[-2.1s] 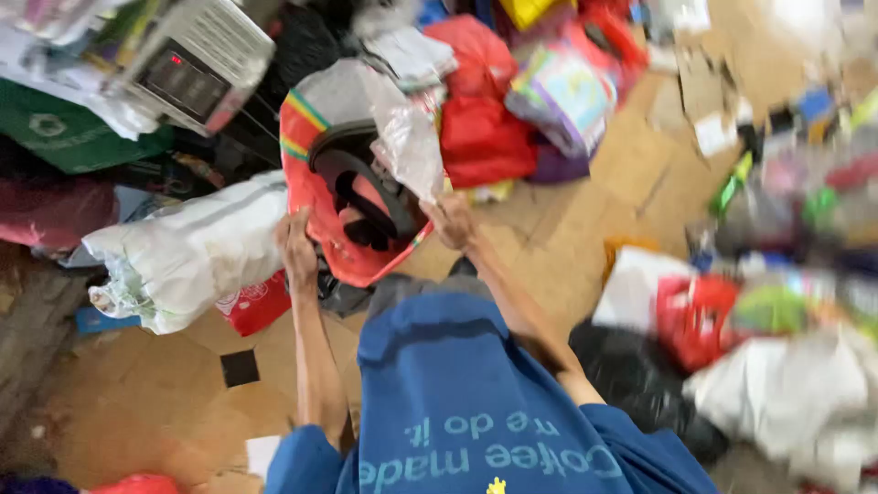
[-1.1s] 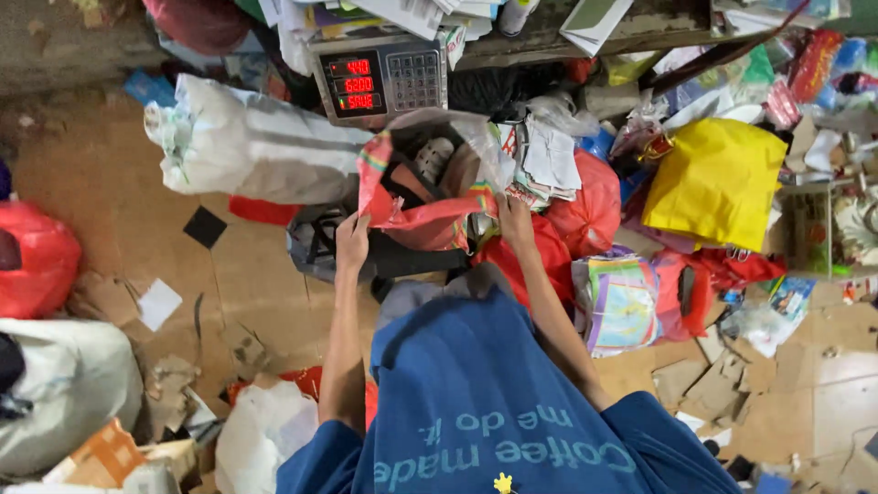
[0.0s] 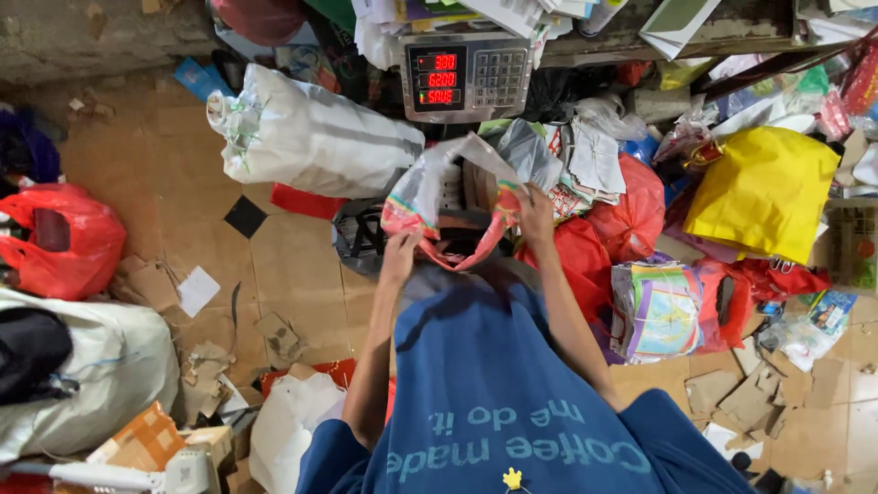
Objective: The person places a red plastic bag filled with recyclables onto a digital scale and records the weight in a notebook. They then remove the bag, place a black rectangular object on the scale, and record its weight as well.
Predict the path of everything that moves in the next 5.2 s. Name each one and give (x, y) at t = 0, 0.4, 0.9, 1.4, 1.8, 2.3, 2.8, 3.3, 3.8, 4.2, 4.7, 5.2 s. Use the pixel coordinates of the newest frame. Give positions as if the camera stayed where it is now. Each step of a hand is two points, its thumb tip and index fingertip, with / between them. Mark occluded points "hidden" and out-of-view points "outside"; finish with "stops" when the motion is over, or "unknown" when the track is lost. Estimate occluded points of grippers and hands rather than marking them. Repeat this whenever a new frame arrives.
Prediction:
left hand: (418, 232)/(421, 243) (420, 217)/(425, 223) (412, 199)/(420, 196) (411, 227)/(409, 231) (384, 190)/(378, 201) (450, 202)/(436, 197) (418, 112)/(400, 88) (399, 69)/(393, 60) (393, 63)/(389, 55) stops
right hand: (519, 189)/(517, 187) (522, 183)/(521, 183) (492, 166)/(500, 174) (481, 173)/(490, 177) (491, 166)/(498, 172) (538, 190)/(554, 169) (517, 172)/(527, 147) (478, 102)/(529, 60) (473, 110)/(531, 60) (468, 111)/(533, 57) (473, 112)/(533, 59) (480, 100)/(528, 54)

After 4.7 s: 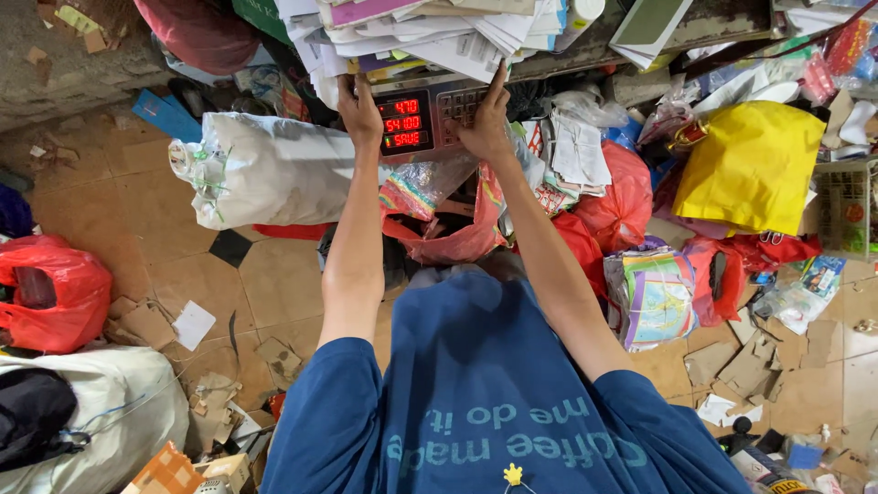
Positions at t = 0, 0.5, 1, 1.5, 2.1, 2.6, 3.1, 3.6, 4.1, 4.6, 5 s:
right hand: (451, 123)/(512, 64) (457, 109)/(506, 57) (447, 114)/(505, 56) (449, 102)/(505, 49) (446, 106)/(505, 54) (452, 112)/(506, 53) (441, 120)/(505, 58) (467, 89)/(500, 50) (455, 110)/(497, 52) (472, 87)/(495, 51) (454, 108)/(495, 53)

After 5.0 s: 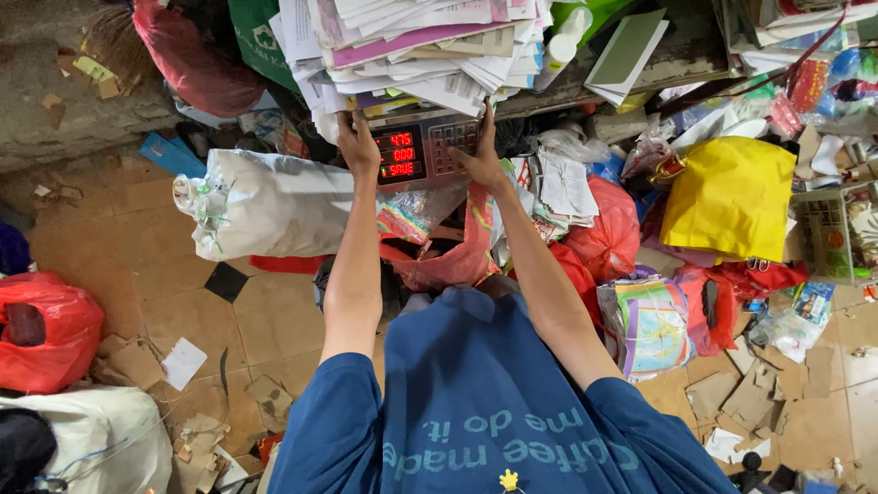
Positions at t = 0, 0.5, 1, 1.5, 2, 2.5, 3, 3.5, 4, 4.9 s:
right hand: (450, 147)/(487, 98) (454, 141)/(489, 95) (457, 160)/(490, 100) (472, 126)/(486, 103) (457, 152)/(489, 104) (456, 159)/(488, 103) (452, 152)/(486, 102) (467, 135)/(486, 107) (464, 160)/(487, 108) (460, 163)/(487, 110)

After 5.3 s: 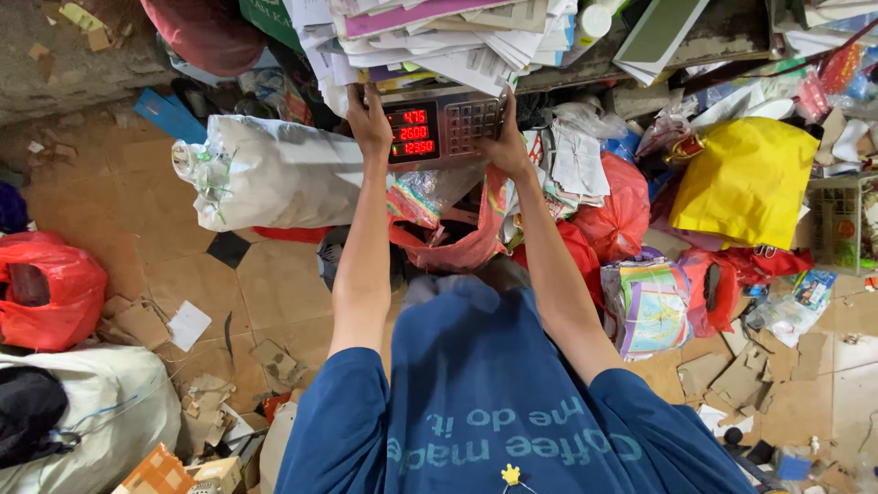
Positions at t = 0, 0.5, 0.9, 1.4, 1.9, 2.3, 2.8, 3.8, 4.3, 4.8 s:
small green-covered notebook: (660, 36) (660, 36) (660, 36) (653, 62) (520, 262) (422, 278) (399, 296) (386, 299) (394, 283) (408, 282)
blue pencil: hidden hidden hidden hidden hidden hidden (394, 293) (444, 286) (433, 299) (439, 275)
left hand: (367, 84)/(372, 79) (377, 102)/(370, 97) (508, 229)/(503, 223) (540, 262)/(541, 255) (520, 274)/(508, 251) (392, 274)/(413, 254) (418, 335)/(419, 312) (396, 335)/(396, 317) (406, 338)/(404, 318) (414, 300)/(419, 281)
right hand: (476, 142)/(506, 83) (551, 129)/(582, 97) (643, 53)/(665, 78) (640, 94)/(642, 87) (543, 286)/(542, 254) (452, 318)/(460, 284) (418, 312)/(417, 290) (468, 301)/(462, 293) (460, 311)/(455, 302) (435, 317)/(419, 296)

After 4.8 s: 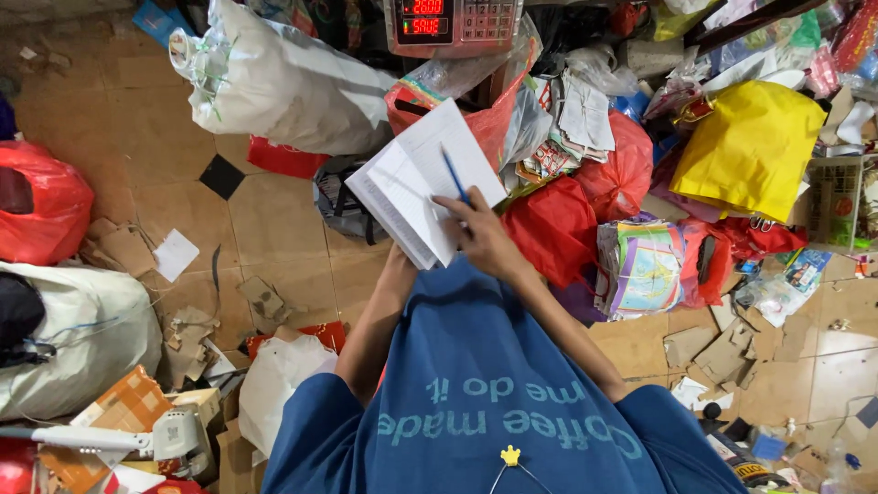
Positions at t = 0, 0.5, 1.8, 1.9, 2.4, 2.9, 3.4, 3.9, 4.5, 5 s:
small green-covered notebook: (424, 184) (476, 201) (511, 192) (512, 194) (526, 206) (528, 217) (521, 220) stops
blue pencil: (456, 178) (456, 165) (546, 237) (542, 238) (564, 253) (565, 262) (566, 254) (566, 245) (569, 252) (579, 247)
left hand: (425, 225)/(430, 209) (440, 216)/(440, 193) (457, 204)/(453, 166) (456, 203)/(449, 165) (476, 209)/(479, 180) (475, 222)/(481, 191) (473, 228)/(479, 196) stops
right hand: (449, 224)/(434, 199) (440, 233)/(447, 176) (540, 231)/(507, 215) (522, 231)/(504, 222) (489, 208)/(512, 213) (489, 213)/(514, 225) (485, 211)/(513, 222) (485, 209)/(511, 220) (491, 206)/(515, 221) (498, 205)/(524, 223)

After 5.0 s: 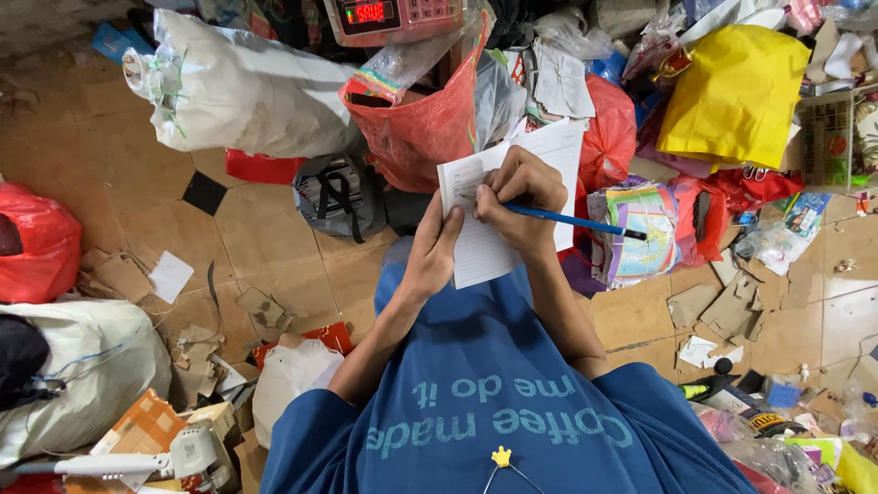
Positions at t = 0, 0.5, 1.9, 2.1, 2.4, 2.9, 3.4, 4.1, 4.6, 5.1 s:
small green-covered notebook: (505, 200) (503, 202) (493, 199) (490, 199) (492, 198) (494, 200) (494, 201) (493, 200) (488, 199) (484, 200)
blue pencil: (565, 220) (559, 219) (570, 214) (572, 219) (564, 227) (563, 225) (570, 227) (578, 221) (587, 214) (566, 228)
right hand: (478, 185)/(506, 201) (478, 183)/(503, 198) (484, 181)/(510, 190) (485, 178)/(514, 194) (481, 182)/(509, 195) (480, 182)/(508, 195) (489, 178)/(518, 195) (498, 172)/(523, 192) (519, 172)/(542, 192) (500, 184)/(521, 199)

